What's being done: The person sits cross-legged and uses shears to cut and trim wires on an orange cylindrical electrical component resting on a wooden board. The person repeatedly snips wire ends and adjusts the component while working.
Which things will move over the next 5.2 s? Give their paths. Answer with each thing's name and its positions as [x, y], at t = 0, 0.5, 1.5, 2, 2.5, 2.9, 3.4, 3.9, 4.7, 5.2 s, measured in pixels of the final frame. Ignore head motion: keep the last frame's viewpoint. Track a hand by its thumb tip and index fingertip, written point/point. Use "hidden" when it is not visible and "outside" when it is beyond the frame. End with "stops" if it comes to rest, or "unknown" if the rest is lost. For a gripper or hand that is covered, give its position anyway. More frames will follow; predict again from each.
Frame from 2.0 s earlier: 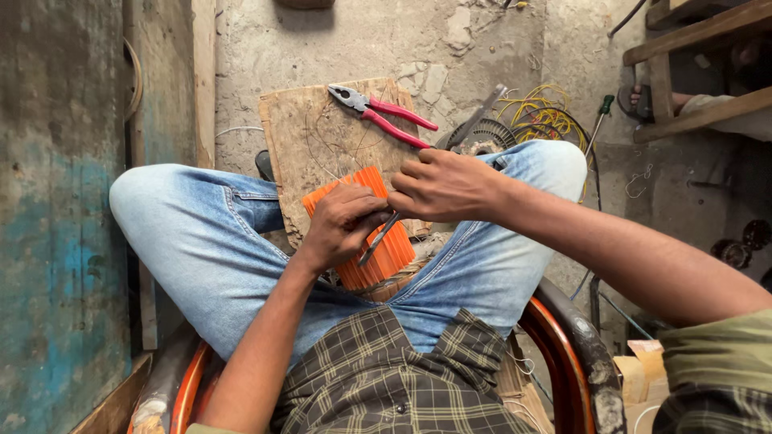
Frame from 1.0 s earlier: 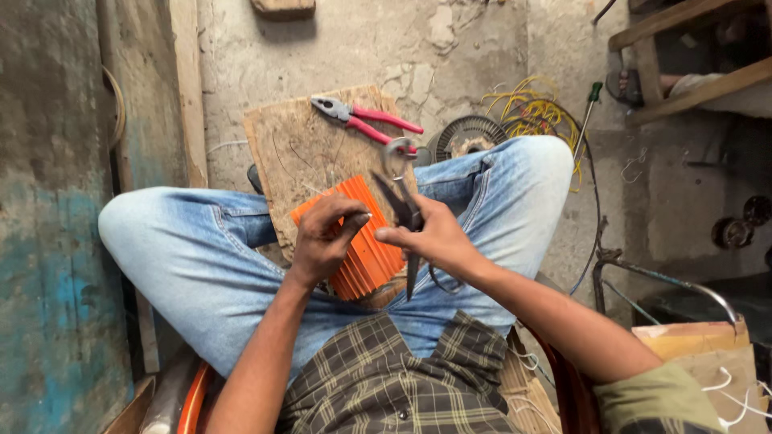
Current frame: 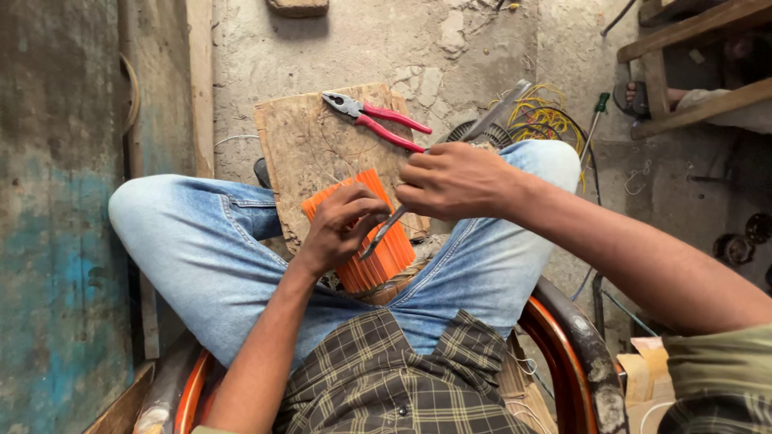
metal shears: [440, 171] [468, 209] [454, 218] [416, 205] [496, 214] [428, 218] [501, 198] [449, 211] [415, 221] [465, 198]
left hand: [383, 219]/[385, 210] [378, 211]/[378, 205] [385, 215]/[383, 208] [371, 221]/[379, 209] [383, 216]/[379, 210] [385, 209]/[379, 202] [381, 210]/[378, 206] [377, 206]/[376, 205] [383, 207]/[383, 201] [373, 205]/[373, 203]
right hand: [410, 206]/[420, 191] [453, 236]/[475, 220] [432, 230]/[442, 234] [400, 235]/[415, 207] [473, 213]/[477, 206] [397, 210]/[404, 214] [480, 185]/[485, 208] [426, 211]/[416, 197] [395, 232]/[404, 237] [443, 193]/[445, 194]

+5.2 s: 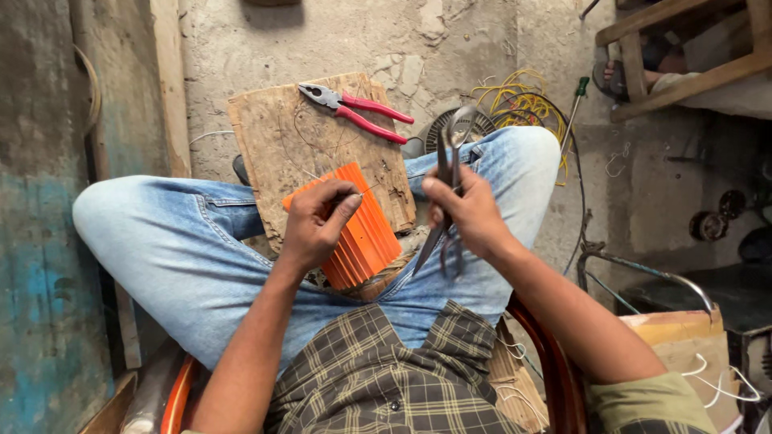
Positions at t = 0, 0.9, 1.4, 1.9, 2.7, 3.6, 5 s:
metal shears: [450, 190] [430, 208] [437, 203] [426, 167] [511, 176] [506, 168] [417, 221]
left hand: [356, 201]/[356, 199] [369, 205]/[366, 202] stops
right hand: [428, 186]/[430, 187] [404, 207]/[399, 189] [411, 213]/[404, 202] [406, 203]/[394, 195] [486, 155]/[491, 174] [464, 187]/[472, 185] [392, 202]/[401, 217]

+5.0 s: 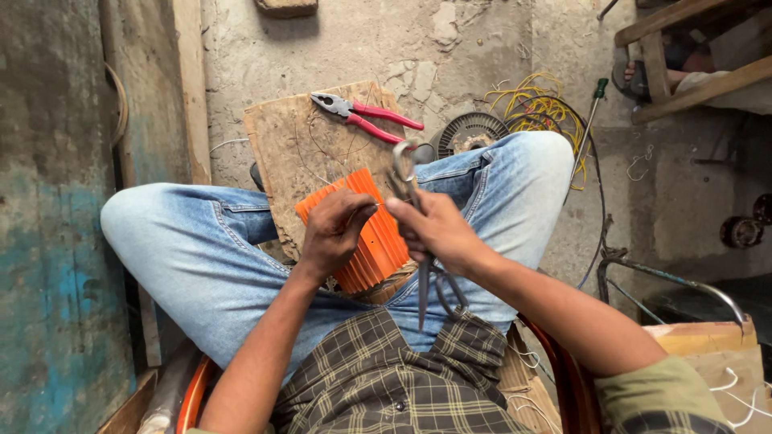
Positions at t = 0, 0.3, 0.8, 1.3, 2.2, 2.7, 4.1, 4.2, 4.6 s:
metal shears: [419, 223] [502, 185] [391, 127] [381, 171] [381, 171] [381, 171] [404, 149] [401, 150] [443, 186]
left hand: [372, 210]/[369, 203] [360, 202]/[359, 200] [344, 195]/[345, 194] [344, 196]/[346, 195] [352, 197]/[349, 197] [355, 197]/[353, 199] [356, 203]/[356, 200] [357, 203]/[356, 197] [368, 210]/[367, 204]
right hand: [393, 204]/[403, 218] [472, 182]/[477, 190] [378, 118]/[380, 116] [388, 162]/[382, 137] [394, 220]/[392, 224] [406, 166]/[405, 164] [380, 201]/[373, 194] [378, 203]/[372, 195] [406, 235]/[422, 217]

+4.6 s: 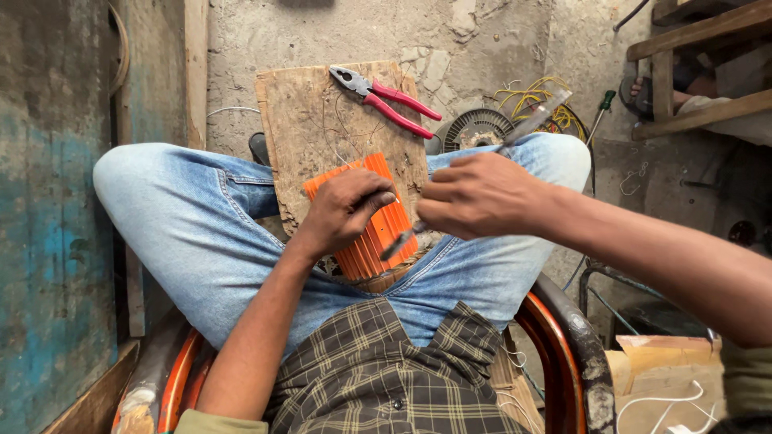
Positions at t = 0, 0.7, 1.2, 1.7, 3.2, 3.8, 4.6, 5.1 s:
metal shears: [470, 181] [448, 158] [509, 195] [424, 211] [402, 210] [490, 199] [441, 149] [473, 213]
left hand: [389, 197]/[387, 191] [392, 203]/[394, 192] [383, 190]/[379, 187] [385, 192]/[383, 186] [378, 186]/[376, 179] [372, 180]/[371, 185] [379, 189]/[379, 192] [362, 169]/[365, 171]
right hand: [427, 227]/[447, 210] [417, 198]/[412, 191] [499, 159]/[499, 170] [395, 195]/[400, 200] [385, 184]/[390, 195] [462, 190]/[467, 193] [420, 166]/[423, 169] [455, 185]/[452, 200]

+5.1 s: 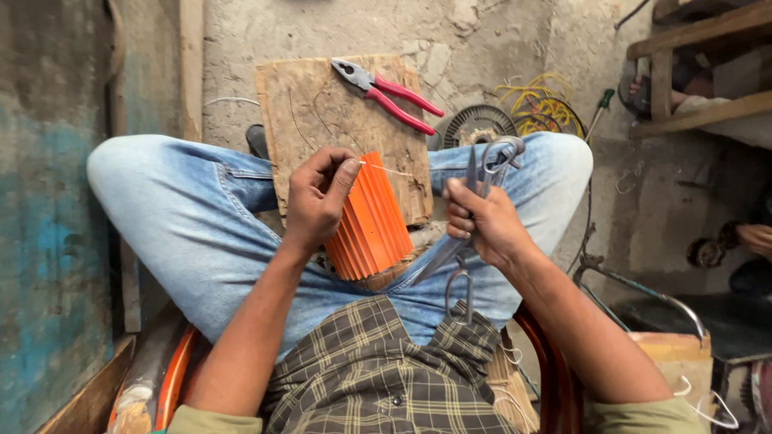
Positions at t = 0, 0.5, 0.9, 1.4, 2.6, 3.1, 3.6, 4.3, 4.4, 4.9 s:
metal shears: [470, 211] [512, 153] [452, 129] [474, 180] [465, 142] [464, 191] [429, 204] [537, 252] [514, 244] [491, 240]
orange ribbed motor housing with wires: [358, 217] [363, 216] [363, 217] [364, 213] [366, 215] [367, 217] [372, 220] [379, 225] [386, 227] [376, 232]
left hand: [359, 168]/[361, 170] [381, 184]/[379, 186] [387, 184]/[385, 182] [389, 189]/[389, 187] [389, 193]/[391, 185] [392, 192]/[394, 184] [387, 182]/[387, 174] [398, 181]/[394, 172] [403, 175]/[400, 169] [387, 271]/[383, 263]
right hand: [453, 184]/[450, 198] [488, 163]/[483, 154] [413, 175]/[416, 165] [447, 223]/[463, 201] [418, 192]/[421, 173] [456, 211]/[470, 200] [397, 190]/[412, 193] [540, 198]/[536, 221] [506, 199]/[507, 216] [491, 200]/[490, 216]

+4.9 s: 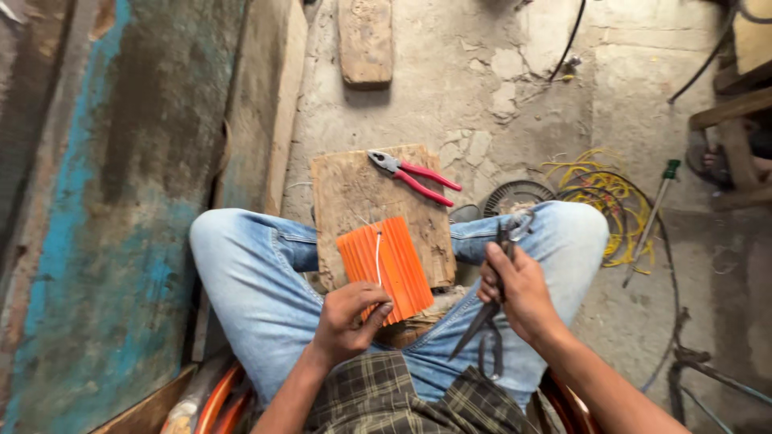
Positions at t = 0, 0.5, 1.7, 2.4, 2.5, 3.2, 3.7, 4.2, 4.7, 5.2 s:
metal shears: [497, 283] [486, 279] [432, 183] [498, 203] [501, 237] [440, 259] [485, 199] [441, 189] [528, 183] [435, 253]
left hand: [394, 306]/[388, 297] [383, 207]/[378, 194] [397, 242]/[396, 229] [399, 235]/[393, 231] [400, 234]/[393, 231] [404, 234]/[398, 229] [403, 240]/[399, 234] [401, 242]/[400, 231] [405, 239]/[398, 235] [401, 233]/[395, 226]
right hand: [494, 245]/[495, 260] [481, 246]/[478, 250] [415, 238]/[414, 225] [474, 221]/[479, 219] [496, 187]/[493, 205] [413, 234]/[425, 246] [464, 216]/[467, 201] [418, 243]/[417, 230] [492, 187]/[506, 191] [404, 229]/[418, 241]

